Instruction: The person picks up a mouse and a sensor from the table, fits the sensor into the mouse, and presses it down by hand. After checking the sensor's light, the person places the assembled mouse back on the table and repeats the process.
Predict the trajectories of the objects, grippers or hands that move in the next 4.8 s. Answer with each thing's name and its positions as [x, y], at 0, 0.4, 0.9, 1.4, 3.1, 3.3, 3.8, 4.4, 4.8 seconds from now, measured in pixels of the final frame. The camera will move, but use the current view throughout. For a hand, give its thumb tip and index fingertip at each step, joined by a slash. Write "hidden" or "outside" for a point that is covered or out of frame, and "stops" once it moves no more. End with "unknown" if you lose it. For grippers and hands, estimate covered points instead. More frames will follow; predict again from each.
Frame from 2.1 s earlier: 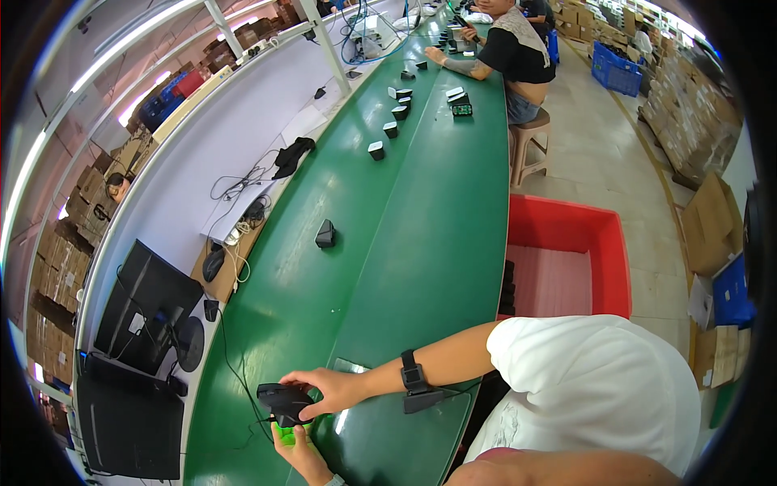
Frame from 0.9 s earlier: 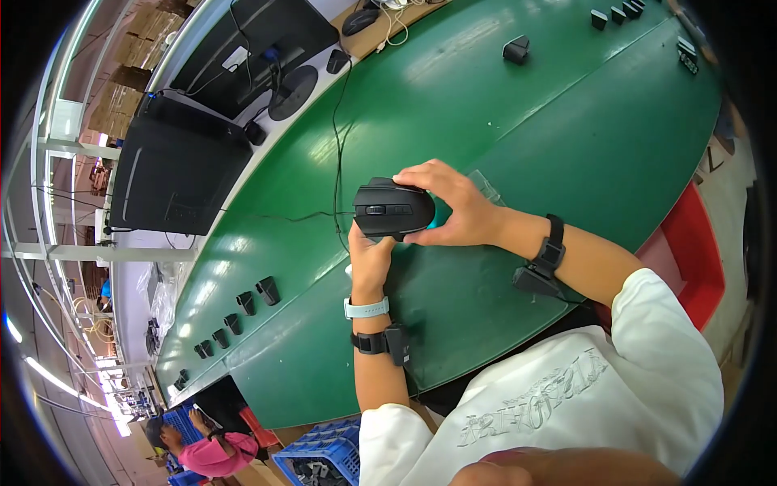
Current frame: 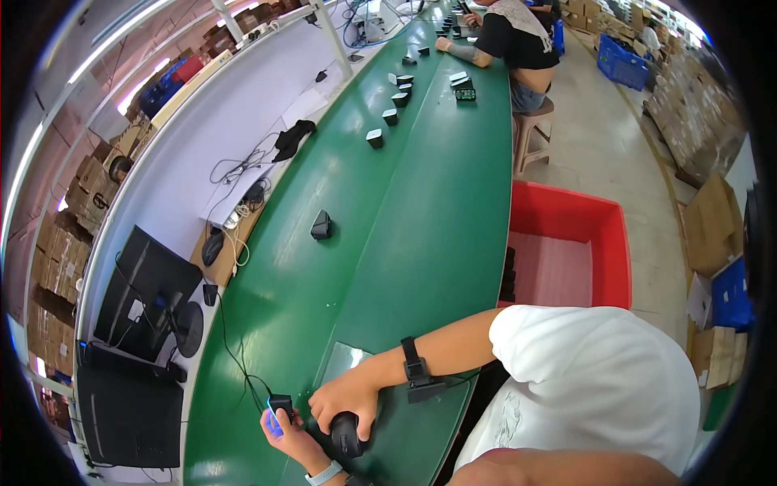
black sensor dock with light-up base: [278, 412] [303, 410] [298, 410] [302, 417] hidden hidden hidden hidden hidden
black sensor dock with light-up base: [322, 225] [322, 225] [322, 225] [322, 225] [232, 325] [266, 399] [293, 408] [298, 410] [297, 413]
left hand: [277, 411]/[274, 408] [297, 407]/[295, 407] [293, 408]/[289, 406] [297, 414]/[291, 409] [230, 325]/[224, 319] [253, 400]/[239, 393] [296, 414]/[274, 397] [294, 416]/[279, 399] [301, 417]/[282, 401]
right hand: [366, 435]/[335, 431] [305, 398]/[295, 394] [307, 399]/[304, 391] [315, 408]/[315, 400] [312, 410]/[316, 402] [294, 393]/[299, 388] [299, 395]/[296, 391] [307, 403]/[305, 397] [309, 404]/[307, 399]

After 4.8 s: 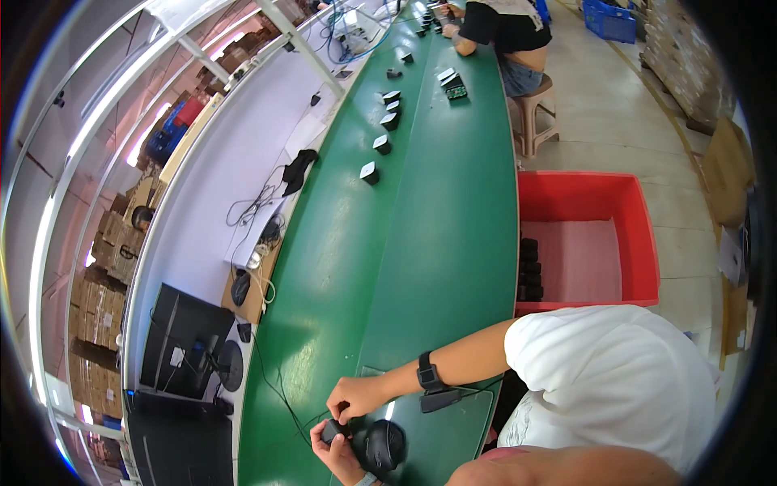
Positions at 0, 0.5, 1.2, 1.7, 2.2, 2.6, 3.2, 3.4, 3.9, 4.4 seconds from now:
black computer mouse: [385, 445] [385, 445] [380, 450] [329, 403] [323, 400] [335, 410] [342, 378] [330, 398] [328, 415] [377, 453]
black sensor dock with light-up base: [333, 433] [333, 431] [322, 438] [317, 438] [330, 420] [339, 430] [342, 411] [329, 422] [335, 435] [315, 432]
left hand: [338, 435]/[320, 421] [341, 429]/[320, 420] [299, 433]/[306, 423] [301, 442]/[298, 426] [332, 424]/[311, 414] [338, 425]/[322, 414] [347, 411]/[327, 404] [344, 422]/[320, 410] [351, 424]/[330, 413] [312, 431]/[306, 426]
right hand: [344, 422]/[343, 418] [344, 414]/[333, 415] [393, 454]/[362, 449] [334, 408]/[317, 404] [325, 409]/[309, 391] [328, 417]/[317, 406] [344, 384]/[325, 372] [343, 412]/[315, 385] [351, 428]/[312, 400] [396, 447]/[364, 453]

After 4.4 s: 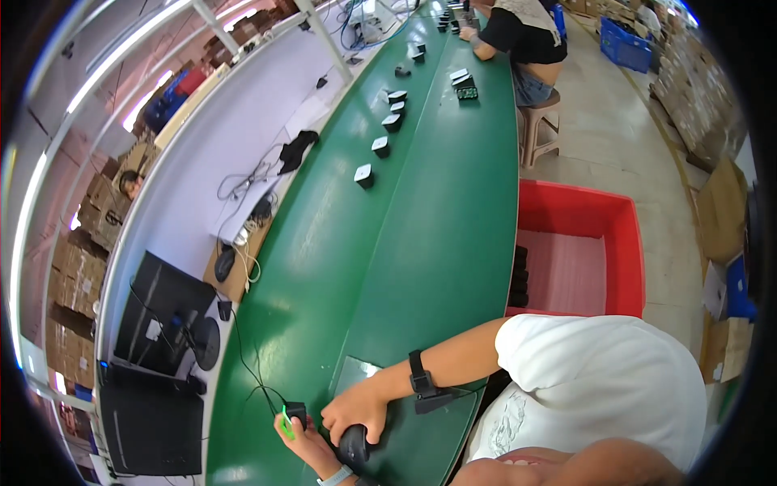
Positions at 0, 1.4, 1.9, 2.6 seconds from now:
black computer mouse: [354, 443] [365, 430] stops
black sensor dock with light-up base: [293, 418] [316, 421] [315, 417] [316, 414]
left hand: [290, 417]/[283, 411] [304, 417]/[299, 416] [304, 412]/[301, 411] [308, 411]/[305, 410]
right hand: [374, 439]/[341, 443] [317, 407]/[315, 401] stops

